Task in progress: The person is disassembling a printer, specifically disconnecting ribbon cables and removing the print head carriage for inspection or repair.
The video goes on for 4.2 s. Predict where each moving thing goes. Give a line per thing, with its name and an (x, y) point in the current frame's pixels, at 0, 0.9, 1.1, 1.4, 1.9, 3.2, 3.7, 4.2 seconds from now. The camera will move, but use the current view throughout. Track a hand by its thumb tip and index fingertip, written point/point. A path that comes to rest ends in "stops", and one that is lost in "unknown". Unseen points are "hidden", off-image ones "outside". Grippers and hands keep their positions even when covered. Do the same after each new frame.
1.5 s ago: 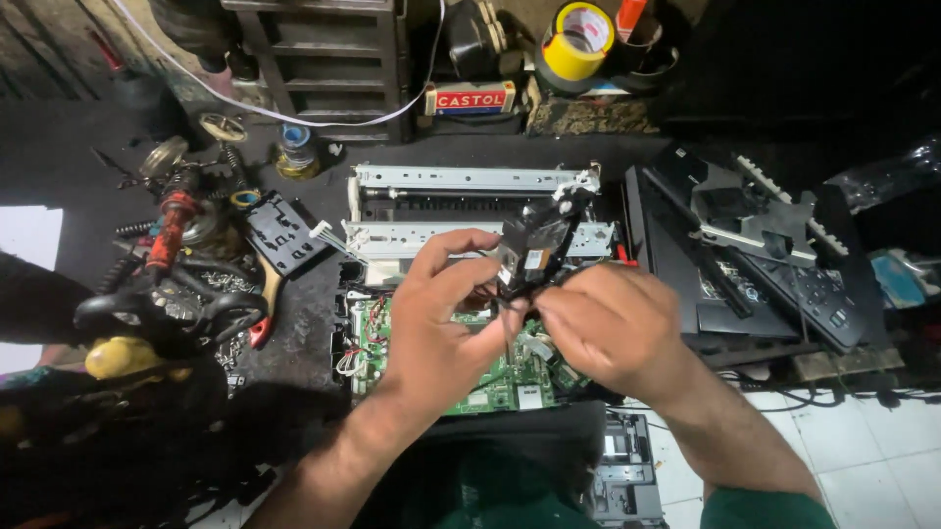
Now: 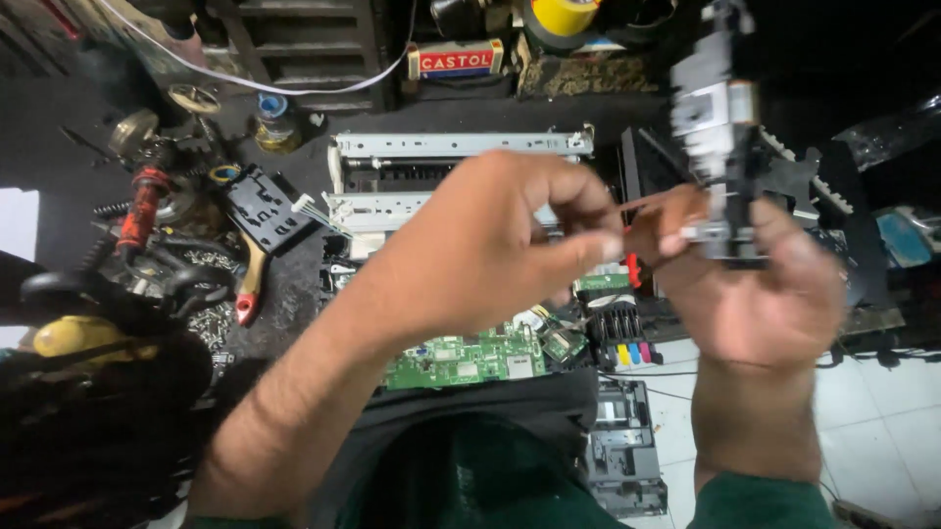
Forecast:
black print head carriage assembly: (725, 144) (690, 181) (648, 194) (604, 195) (617, 191) (559, 210) (570, 171) (542, 169)
left hand: (621, 246)/(614, 261) (537, 145)/(544, 161) (491, 173)/(535, 175) (546, 287)/(599, 197) (531, 244)/(531, 256) (537, 263)/(534, 256) (545, 216)/(529, 205) (528, 214)/(509, 210)
right hand: (774, 250)/(698, 223) (712, 272)/(665, 259) (683, 254)/(639, 231) (634, 249)/(607, 242) (608, 260)/(594, 249) (575, 261)/(569, 256) (596, 200)/(601, 223) (558, 201)/(559, 208)

